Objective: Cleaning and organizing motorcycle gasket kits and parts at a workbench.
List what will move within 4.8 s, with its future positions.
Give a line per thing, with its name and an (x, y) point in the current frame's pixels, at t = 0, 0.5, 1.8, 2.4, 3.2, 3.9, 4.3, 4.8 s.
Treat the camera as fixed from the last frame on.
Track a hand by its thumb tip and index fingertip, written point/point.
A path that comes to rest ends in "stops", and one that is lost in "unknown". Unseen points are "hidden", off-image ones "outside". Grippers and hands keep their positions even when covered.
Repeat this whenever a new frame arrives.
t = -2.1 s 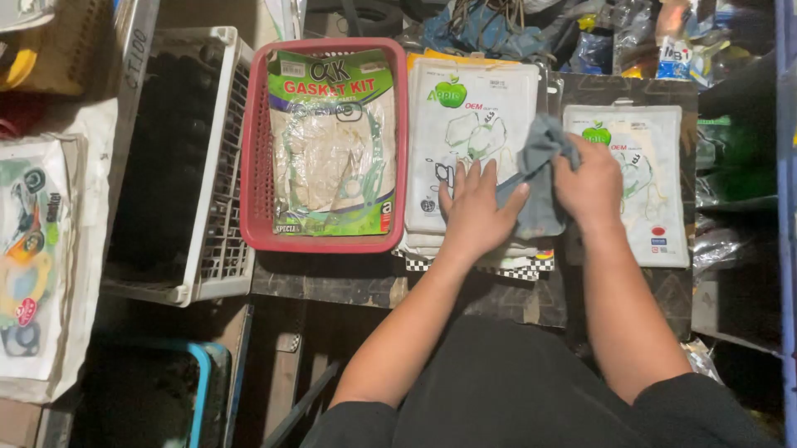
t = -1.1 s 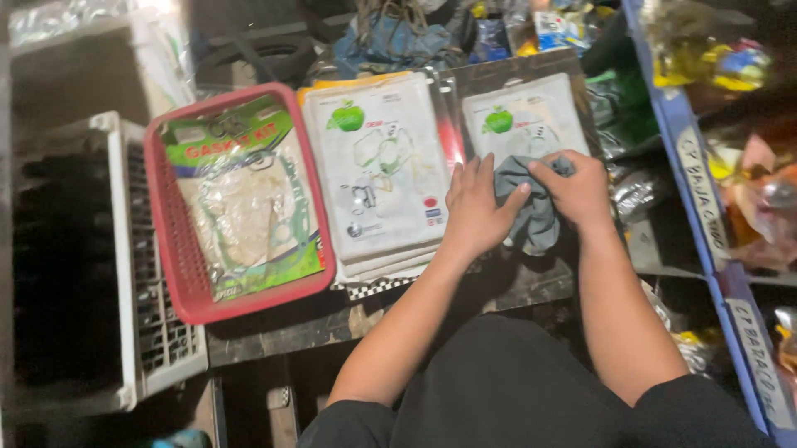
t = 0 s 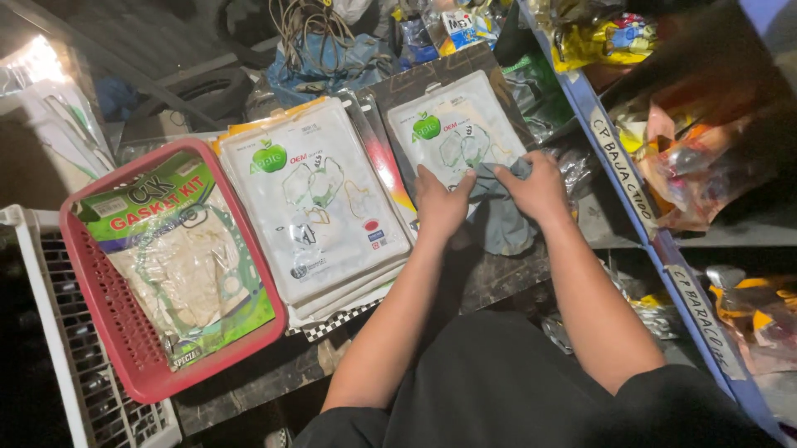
blue-grey cleaning cloth: (504, 208) (502, 204) (317, 205) (305, 161) (370, 162) (355, 186) (383, 122) (354, 180)
white Apple gasket packet: (463, 149) (462, 158) (352, 177) (388, 191) (413, 193) (387, 189) (399, 197) (376, 181)
left hand: (471, 172)/(420, 167) (439, 169)/(417, 159) (334, 210)/(310, 189) (359, 209)/(361, 196) (383, 214)/(368, 168) (368, 213)/(345, 171) (381, 219)/(364, 180) (354, 208)/(334, 175)
right hand: (500, 170)/(522, 165) (507, 160)/(529, 158) (334, 239)/(333, 198) (345, 170)/(312, 138) (369, 165)/(351, 128) (372, 201)/(346, 163) (384, 131)/(383, 108) (374, 216)/(346, 166)

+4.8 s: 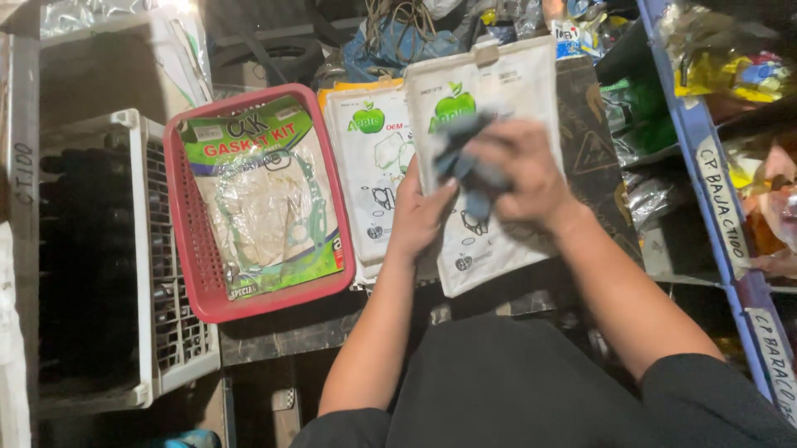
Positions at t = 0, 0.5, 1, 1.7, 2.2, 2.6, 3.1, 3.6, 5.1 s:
blue-grey cleaning cloth: (468, 159) (455, 144) (471, 170) (444, 109) (433, 156) (469, 97) (480, 136) (435, 212) (426, 150)
white Apple gasket packet: (491, 165) (485, 169) (458, 140) (489, 177) (494, 181) (499, 191) (479, 165) (456, 128) (501, 162)
left hand: (454, 188)/(441, 151) (456, 184)/(440, 146) (424, 168)/(410, 142) (457, 200)/(441, 140) (449, 208)/(455, 182) (467, 209)/(453, 149) (440, 190)/(428, 150) (418, 162)/(398, 135) (443, 195)/(449, 169)
right hand: (476, 201)/(466, 144) (462, 193)/(457, 141) (503, 228)/(478, 172) (474, 144)/(450, 103) (457, 170)/(438, 157) (472, 121)/(474, 103) (499, 165)/(486, 126) (472, 257)/(437, 215) (444, 174)/(426, 131)

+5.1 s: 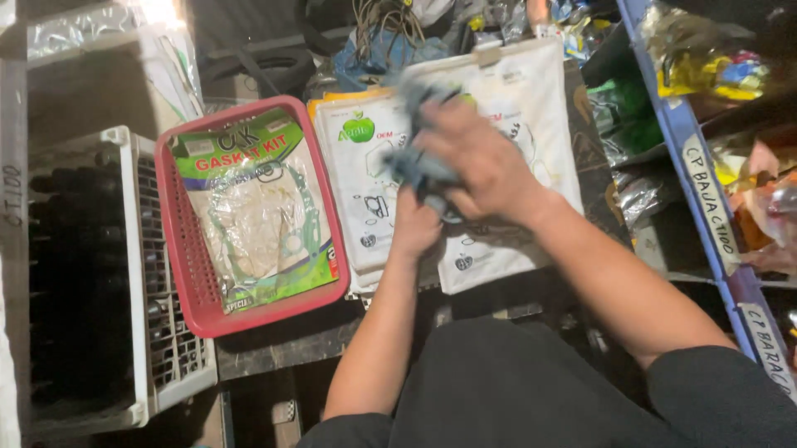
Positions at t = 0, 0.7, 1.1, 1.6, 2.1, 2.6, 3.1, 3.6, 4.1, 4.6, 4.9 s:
blue-grey cleaning cloth: (420, 156) (556, 139) (590, 138) (464, 217) (493, 212) (473, 160) (449, 123) (429, 218) (501, 182) (492, 220) (485, 248)
white Apple gasket packet: (496, 164) (461, 132) (502, 111) (463, 123) (468, 151) (485, 182) (483, 180) (466, 137) (451, 174) (453, 162) (479, 146)
left hand: (438, 199)/(444, 173) (423, 165)/(402, 131) (490, 148)/(447, 105) (424, 158)/(441, 140) (421, 153)/(428, 145) (451, 188)/(448, 151) (442, 205)/(440, 159) (411, 158)/(400, 134) (422, 159)/(410, 133) (428, 166)/(415, 144) (450, 159)/(447, 131)
right hand: (438, 179)/(419, 137) (562, 142)/(561, 117) (600, 168)/(610, 97) (494, 243)/(469, 210) (527, 212)/(515, 188) (494, 155)/(484, 101) (471, 144)/(452, 99) (429, 263)/(433, 209) (518, 179)/(528, 172) (501, 197)/(510, 188) (456, 266)/(486, 183)

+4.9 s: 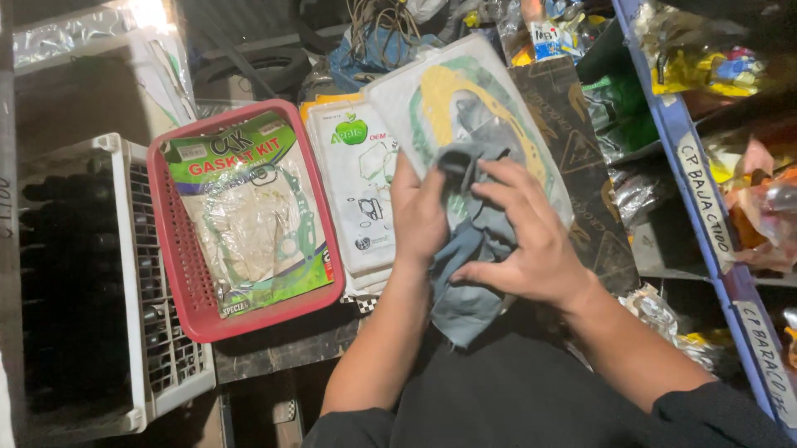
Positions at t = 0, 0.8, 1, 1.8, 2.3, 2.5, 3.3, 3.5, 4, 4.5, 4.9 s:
blue-grey cleaning cloth: (473, 249) (570, 220) (551, 220) (461, 202) (455, 185) (419, 198) (279, 254) (257, 224) (253, 172) (232, 156) (219, 155)
white Apple gasket packet: (468, 149) (519, 146) (499, 150) (406, 176) (413, 169) stops
left hand: (438, 163)/(435, 136) (538, 213)/(535, 164) (525, 214)/(512, 165) (448, 203)/(423, 182) (442, 202)/(419, 185) (408, 216)/(385, 185) (243, 238)/(211, 234) (245, 242)/(216, 236) (245, 197)/(214, 174) (233, 176)/(211, 151) (217, 170)/(198, 133)
right hand: (445, 267)/(473, 185) (581, 200)/(594, 154) (551, 200)/(568, 154) (461, 189)/(465, 161) (453, 188)/(456, 156) (414, 201)/(419, 171) (275, 249)/(259, 212) (257, 225)/(242, 186) (263, 181)/(246, 145) (250, 163)/(213, 132) (249, 162)/(202, 141)

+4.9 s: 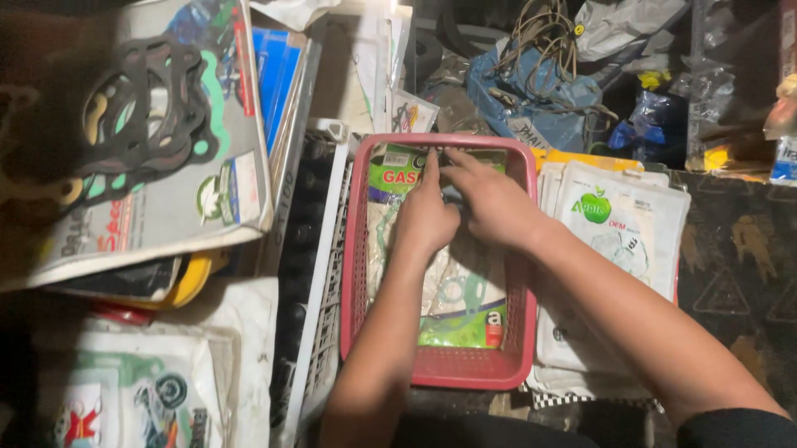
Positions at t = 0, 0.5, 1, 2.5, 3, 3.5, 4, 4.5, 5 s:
blue-grey cleaning cloth: (451, 193) (444, 190) (446, 185) (519, 230) (525, 283) (596, 269) (738, 313) outside outside
green OKK gasket kit packet: (438, 246) (438, 246) (438, 246) (442, 259) (441, 269) (508, 248) (644, 282) (762, 309) (767, 311)
left hand: (445, 209)/(431, 156) (434, 204)/(428, 151) (428, 193)/(434, 161) (437, 186)/(434, 176) (456, 242)/(429, 193) (536, 288)/(514, 229) (671, 331)/(658, 271) (791, 371)/(763, 309) outside
right hand: (478, 212)/(441, 172) (452, 198)/(439, 169) (467, 200)/(448, 175) (520, 212)/(534, 161) (518, 258)/(514, 254) (620, 243)/(605, 220) (766, 289)/(753, 267) outside outside

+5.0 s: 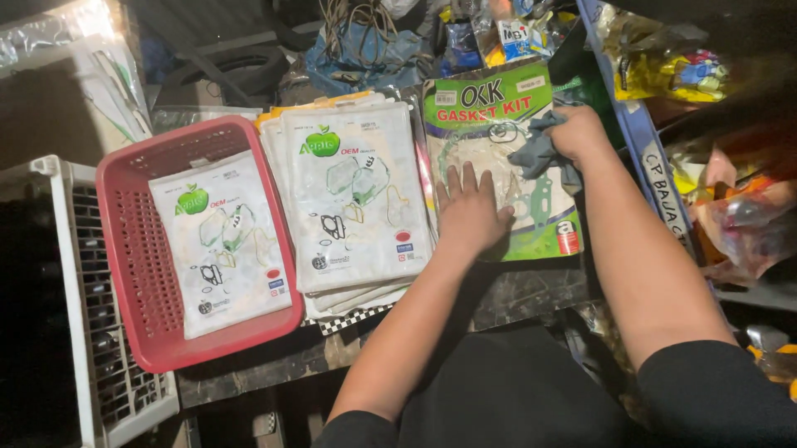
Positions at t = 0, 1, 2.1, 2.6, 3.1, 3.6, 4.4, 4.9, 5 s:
blue-grey cleaning cloth: (543, 146) (509, 186) (182, 183) (190, 186) (190, 185) (197, 181) (162, 121) (321, 136) (348, 139)
green OKK gasket kit packet: (501, 164) (482, 168) (425, 166) (425, 166) (425, 166) (425, 166) (425, 166) (425, 166) hidden
white Apple gasket packet: (222, 244) (222, 244) (222, 244) (222, 244) (222, 244) (222, 244) (249, 164) (356, 176) (380, 178)
left hand: (509, 213)/(484, 175) (496, 229)/(470, 193) (225, 231)/(204, 202) (220, 232)/(198, 212) (210, 231)/(197, 214) (219, 227)/(198, 209) (142, 217)/(102, 193) (237, 229)/(234, 202) (270, 230)/(268, 202)
right hand: (549, 133)/(545, 116) (511, 174)/(511, 156) (197, 189)/(177, 166) (202, 194)/(208, 168) (193, 201)/(204, 165) (207, 196)/(209, 165) (130, 89)/(163, 82) (295, 102)/(307, 89) (332, 106)/(339, 94)

